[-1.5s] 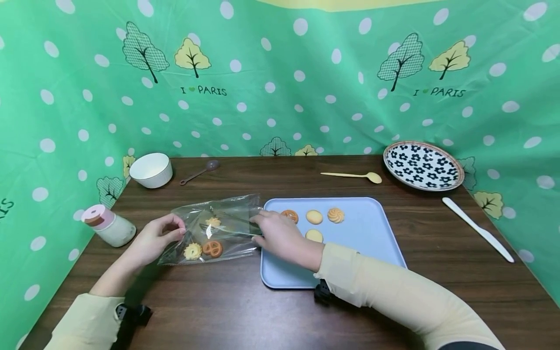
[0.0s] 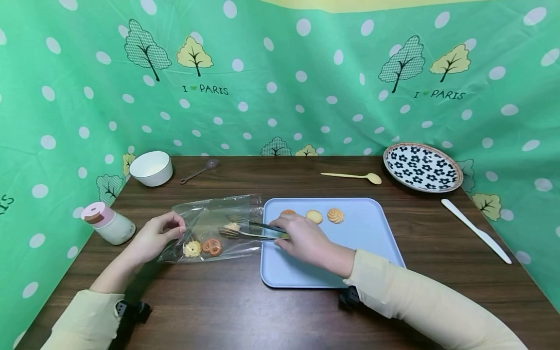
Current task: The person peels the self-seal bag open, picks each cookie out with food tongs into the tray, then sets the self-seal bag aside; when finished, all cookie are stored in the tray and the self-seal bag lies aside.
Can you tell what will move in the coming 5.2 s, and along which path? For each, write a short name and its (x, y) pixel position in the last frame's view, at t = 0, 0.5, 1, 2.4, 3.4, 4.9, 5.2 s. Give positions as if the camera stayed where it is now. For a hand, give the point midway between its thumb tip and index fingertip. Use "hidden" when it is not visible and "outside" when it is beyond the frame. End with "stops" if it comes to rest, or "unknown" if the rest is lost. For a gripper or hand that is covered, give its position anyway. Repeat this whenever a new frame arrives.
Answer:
metal food tongs: (257, 231) (284, 229) (354, 237) (285, 229) (246, 235) (315, 244) (326, 262)
golden star-shaped cookie: (232, 229) (255, 226) (318, 224) hidden (341, 235) stops
brown pretzel-shaped cookie: (212, 247) (212, 247) (212, 247) (212, 247) (215, 237) (279, 244) (288, 263)
right hand: (280, 234) (308, 235) (381, 248) (304, 235) (271, 235) (342, 250) (353, 268)

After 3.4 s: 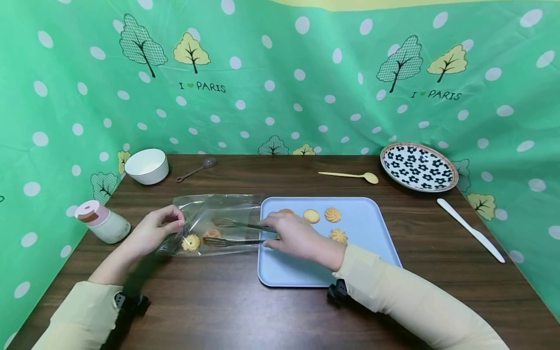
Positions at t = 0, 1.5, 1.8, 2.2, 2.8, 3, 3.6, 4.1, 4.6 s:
metal food tongs: (243, 234) (312, 244) (323, 262) (317, 248) (263, 231) (248, 231) (230, 227) stops
brown pretzel-shaped cookie: (212, 236) (276, 243) (285, 262) stops
pale scalloped ring cookie: (191, 243) (191, 243) (191, 243) (191, 243) (191, 243) (191, 243) (198, 238) (204, 234) (205, 232)
right hand: (268, 235) (339, 249) (350, 267) (343, 255) (289, 234) (272, 232) (256, 230) stops

